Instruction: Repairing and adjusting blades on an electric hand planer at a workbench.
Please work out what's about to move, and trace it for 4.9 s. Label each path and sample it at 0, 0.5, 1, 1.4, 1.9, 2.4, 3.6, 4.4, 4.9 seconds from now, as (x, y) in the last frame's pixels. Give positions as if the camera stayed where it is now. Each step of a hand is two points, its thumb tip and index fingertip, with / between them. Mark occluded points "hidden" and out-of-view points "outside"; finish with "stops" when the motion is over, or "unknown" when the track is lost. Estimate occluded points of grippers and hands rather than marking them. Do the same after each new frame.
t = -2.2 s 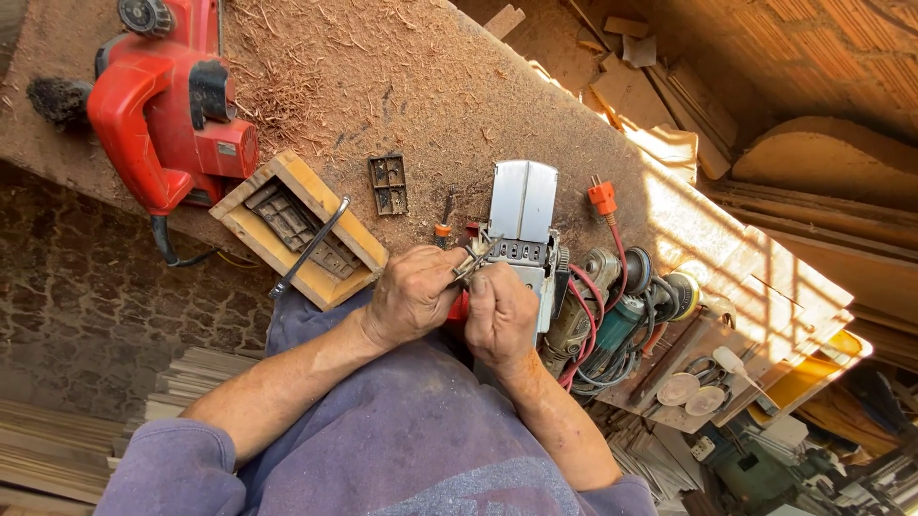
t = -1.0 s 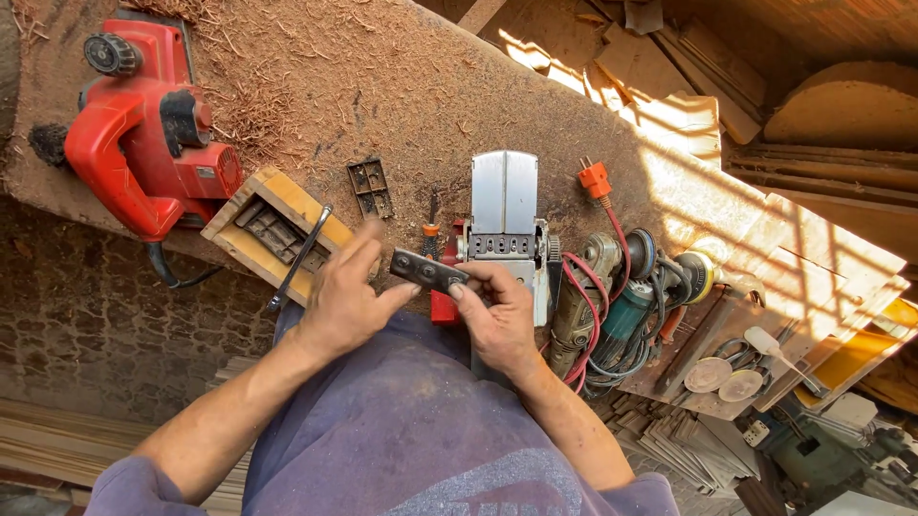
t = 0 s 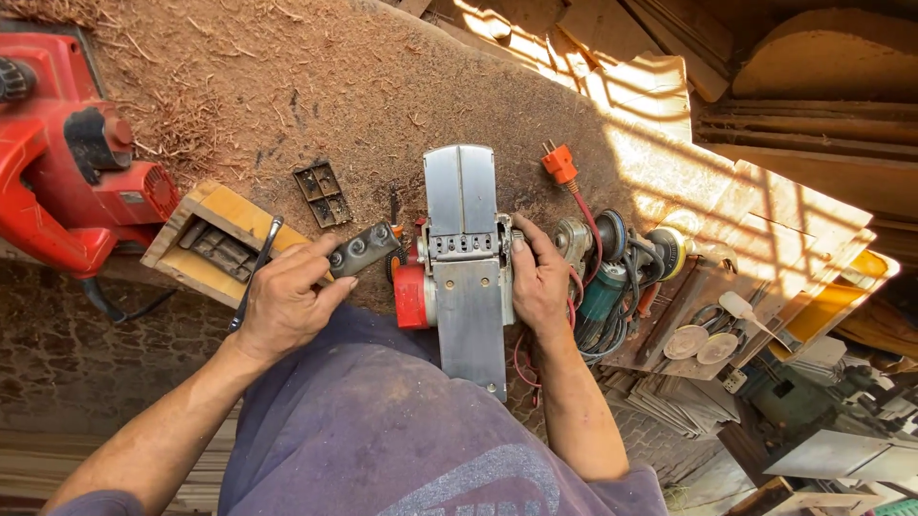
dark metal blade clamp plate with three bolts: (360, 249) (377, 241) (375, 239) (370, 236) (361, 240) (382, 238) (467, 250) stops
left hand: (356, 277)/(329, 283) (373, 268)/(345, 276) (370, 264)/(341, 278) (365, 262)/(340, 272) (361, 264)/(338, 272) (378, 263)/(354, 271) (456, 272)/(433, 276) (447, 264)/(422, 275) (449, 259)/(424, 273)
right hand: (516, 243)/(514, 217) (508, 246)/(509, 214) (486, 250)/(488, 210) (481, 252)/(488, 211) (477, 250)/(486, 210) (513, 241)/(515, 201) (494, 258)/(500, 238) (509, 251)/(507, 224) (516, 240)/(513, 220)

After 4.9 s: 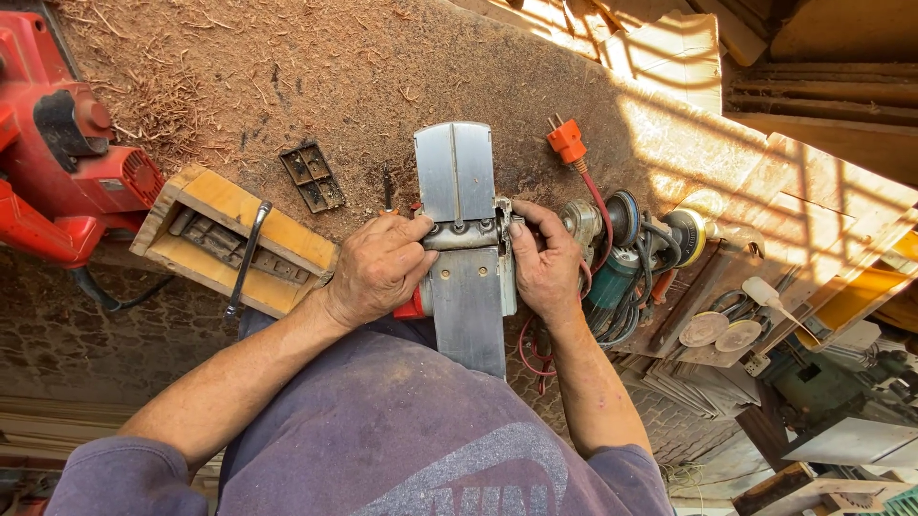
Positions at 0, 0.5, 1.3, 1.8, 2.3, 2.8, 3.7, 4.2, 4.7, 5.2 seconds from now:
left hand: (441, 249)/(416, 262) (442, 251)/(418, 264) (456, 250)/(428, 254) (451, 253)/(421, 246) (468, 244)/(438, 225) (444, 259)/(417, 257) (450, 230)/(431, 249) (445, 228)/(427, 245) (451, 230)/(428, 245) (441, 231)/(429, 248)
right hand: (517, 226)/(514, 205) (486, 251)/(487, 225) (485, 225)/(491, 221) (493, 233)/(507, 200) (517, 221)/(511, 193) (515, 230)/(518, 193) (513, 220)/(521, 204) (519, 221)/(520, 218) (477, 228)/(496, 219) (481, 233)/(481, 230)

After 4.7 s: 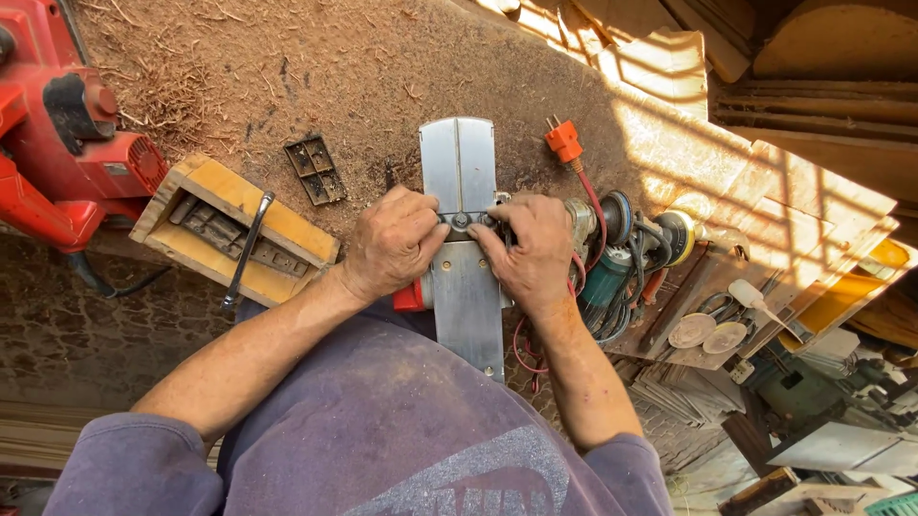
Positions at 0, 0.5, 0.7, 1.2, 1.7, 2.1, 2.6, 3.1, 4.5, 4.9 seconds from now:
left hand: (450, 219)/(427, 234) (441, 221)/(428, 238) (441, 224)/(428, 238) (446, 235)/(425, 249) (449, 242)/(426, 249) (449, 241)/(427, 254) (448, 237)/(429, 252) (443, 241)/(423, 250) (354, 233)/(337, 243) (357, 232)/(341, 241)
right hand: (475, 220)/(493, 211) (479, 224)/(479, 221) (483, 225)/(493, 213) (484, 232)/(491, 220) (480, 234)/(479, 224) (482, 228)/(487, 226) (477, 225)/(492, 226) (481, 226)/(487, 220) (464, 235)/(486, 222) (445, 238)/(464, 225)

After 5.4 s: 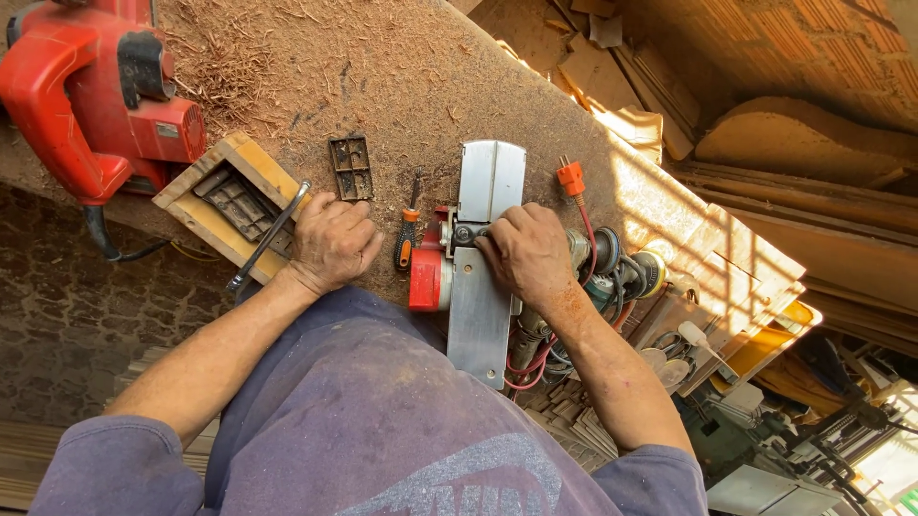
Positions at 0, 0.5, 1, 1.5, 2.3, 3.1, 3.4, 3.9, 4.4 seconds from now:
left hand: (382, 224)/(365, 233) (384, 223)/(366, 233) (384, 225)/(366, 235) (384, 225)/(365, 234) (385, 229)/(366, 235) (385, 226)/(365, 235) (387, 226)/(366, 235) (478, 237)/(464, 245) (474, 232)/(468, 241)
right hand: (479, 236)/(499, 236) (466, 241)/(475, 225) (453, 234)/(475, 234) (444, 233)/(464, 231) (453, 234)/(470, 232) (474, 231)/(497, 234) (498, 240)/(502, 233) (501, 240)/(516, 237) (506, 242)/(506, 234)

